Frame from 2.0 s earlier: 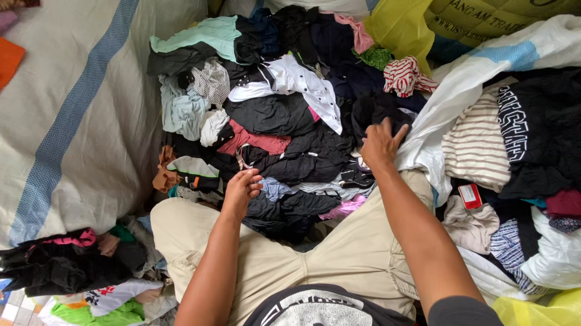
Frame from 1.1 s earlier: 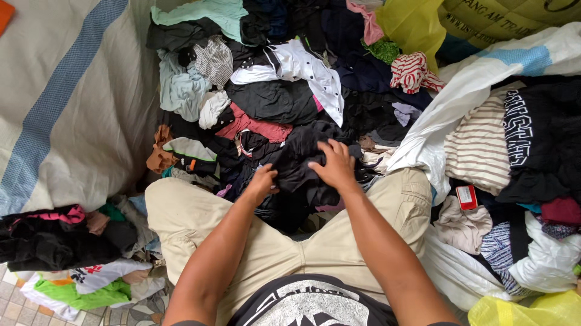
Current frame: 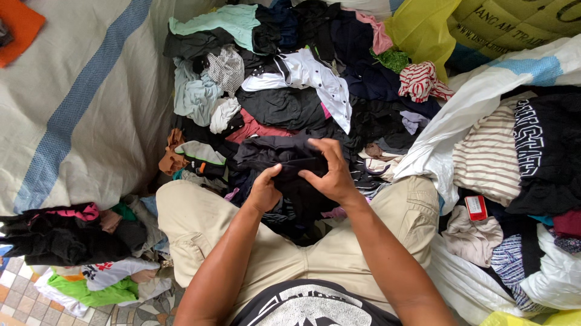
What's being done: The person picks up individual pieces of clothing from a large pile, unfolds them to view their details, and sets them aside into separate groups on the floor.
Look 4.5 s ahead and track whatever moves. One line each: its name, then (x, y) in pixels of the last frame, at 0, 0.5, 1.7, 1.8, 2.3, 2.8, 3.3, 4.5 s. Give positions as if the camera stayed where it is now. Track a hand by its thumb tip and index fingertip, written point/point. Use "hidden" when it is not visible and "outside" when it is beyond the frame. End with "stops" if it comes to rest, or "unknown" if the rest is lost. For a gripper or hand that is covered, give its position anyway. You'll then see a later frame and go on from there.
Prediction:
black T-shirt: (283, 163) (273, 162) (305, 84) (297, 103) (295, 126) (294, 132) (299, 148) (301, 170)
left hand: (279, 167)/(293, 163) (268, 155)/(269, 147) (235, 119)/(244, 112) (248, 151)/(251, 149) (271, 183)/(261, 183) (265, 163)/(251, 159) (259, 181)/(247, 175) (238, 186)/(236, 190)
right hand: (299, 171)/(310, 139) (303, 164)/(303, 165) (394, 102)/(373, 104) (366, 142)/(352, 138) (326, 186)/(333, 185) (338, 161)/(343, 157) (339, 170)/(355, 168) (362, 174)/(368, 175)

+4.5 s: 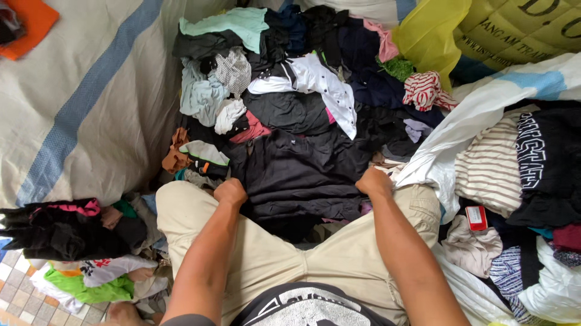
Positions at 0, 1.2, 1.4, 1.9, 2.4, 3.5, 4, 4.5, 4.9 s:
black T-shirt: (301, 174) (301, 187) (304, 178) (292, 135) (293, 142) (303, 132) (281, 167) (264, 77) (303, 146)
left hand: (238, 187)/(236, 191) (271, 172)/(272, 166) (247, 164)/(248, 160) (254, 119)/(242, 101) (255, 164)/(247, 167) (276, 165)/(275, 166) (224, 134)/(229, 135) (151, 96)/(131, 75) (243, 196)/(247, 191)
right hand: (361, 180)/(368, 181) (334, 175)/(330, 170) (375, 177)/(372, 173) (350, 115)/(356, 106) (341, 162)/(346, 160) (292, 186)/(290, 183) (295, 217)/(295, 190) (427, 82)/(414, 74) (376, 184)/(358, 176)

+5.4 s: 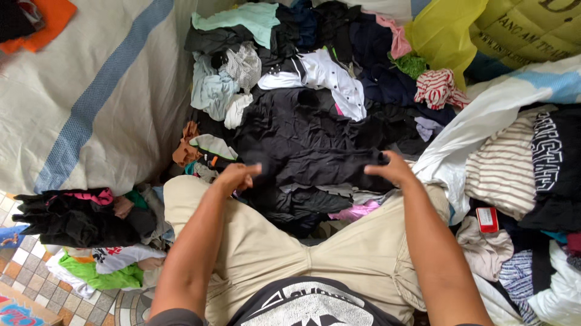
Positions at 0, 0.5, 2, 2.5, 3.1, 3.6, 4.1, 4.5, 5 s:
black T-shirt: (313, 145) (313, 148) (303, 154) (311, 159) (317, 165) (308, 177) (314, 174) (308, 174) (317, 170)
left hand: (263, 166)/(252, 174) (243, 167)/(239, 167) (323, 139)/(329, 122) (264, 101)/(264, 107) (258, 193)/(257, 184) (261, 177)/(254, 179) (282, 151)/(276, 155) (256, 142)/(248, 138) (257, 155)/(252, 167)
right hand: (363, 171)/(376, 156) (385, 158)/(393, 155) (350, 142)/(353, 136) (377, 137)/(377, 134) (392, 159)/(392, 159) (345, 171)/(342, 154) (331, 190)/(333, 164) (331, 187)/(339, 157) (381, 155)/(406, 155)

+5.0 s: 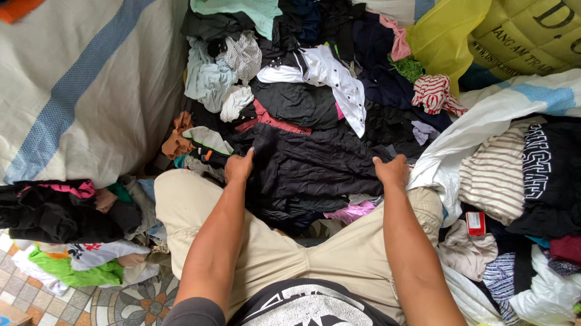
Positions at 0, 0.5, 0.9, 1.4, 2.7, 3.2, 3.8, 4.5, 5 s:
black T-shirt: (313, 168) (321, 160) (317, 161) (288, 162) (287, 166) (289, 166) (289, 167) (290, 179) (296, 180)
left hand: (252, 149)/(246, 161) (265, 163)/(234, 168) (278, 173)/(257, 173) (269, 160)/(253, 150) (270, 146)/(275, 134) (270, 150)/(277, 138) (270, 152)/(279, 140) (300, 156)/(302, 146) (302, 159)/(303, 151)
right hand: (378, 156)/(402, 156) (389, 150)/(403, 150) (375, 143)/(388, 139) (301, 187)/(304, 164) (306, 190)/(306, 163) (306, 189)/(307, 163) (306, 189)/(306, 163) (308, 161)/(308, 152) (301, 169)/(301, 166)

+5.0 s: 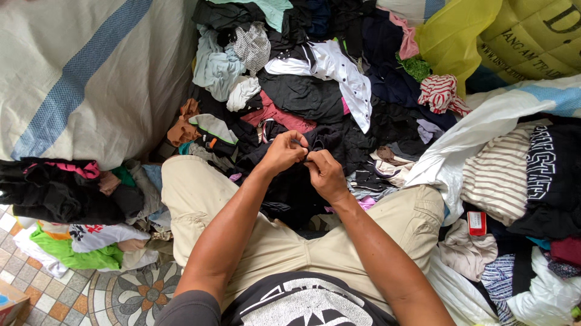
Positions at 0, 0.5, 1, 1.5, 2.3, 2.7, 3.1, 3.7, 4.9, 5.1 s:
left hand: (307, 152)/(307, 144) (306, 149)/(305, 142) (306, 150)/(305, 142) (305, 150)/(304, 141) (310, 164)/(313, 149) (311, 163)/(316, 147) (314, 162)/(318, 147) (313, 163)/(319, 146) (311, 159)/(314, 141) (307, 152)/(309, 141)
right hand: (305, 161)/(306, 158) (309, 159)/(308, 164) (308, 158)/(308, 161) (308, 159)/(307, 164) (313, 160)/(310, 154) (316, 161)/(312, 154) (322, 160)/(318, 155) (319, 161)/(316, 156) (318, 158)/(316, 152) (322, 154)/(320, 148)

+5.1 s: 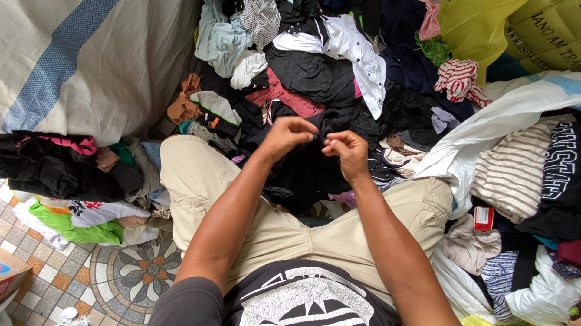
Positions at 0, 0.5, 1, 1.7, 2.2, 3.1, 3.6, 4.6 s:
black T-shirt: (307, 159) (305, 145) (315, 134) (295, 134) (313, 123) (492, 295) (340, 311) hidden
left hand: (315, 138)/(318, 126) (273, 118)/(266, 104) (267, 116)/(268, 117) (281, 119)/(277, 136) (313, 121)/(310, 118) (309, 135)/(306, 135) (301, 141)/(298, 140) (294, 145)/(287, 139)
right hand: (331, 140)/(329, 134) (343, 141)/(357, 145) (363, 139)/(366, 130) (297, 158)/(313, 135) (302, 159)/(314, 132) (480, 303)/(501, 305) (337, 319)/(348, 311) (427, 176)/(441, 170)

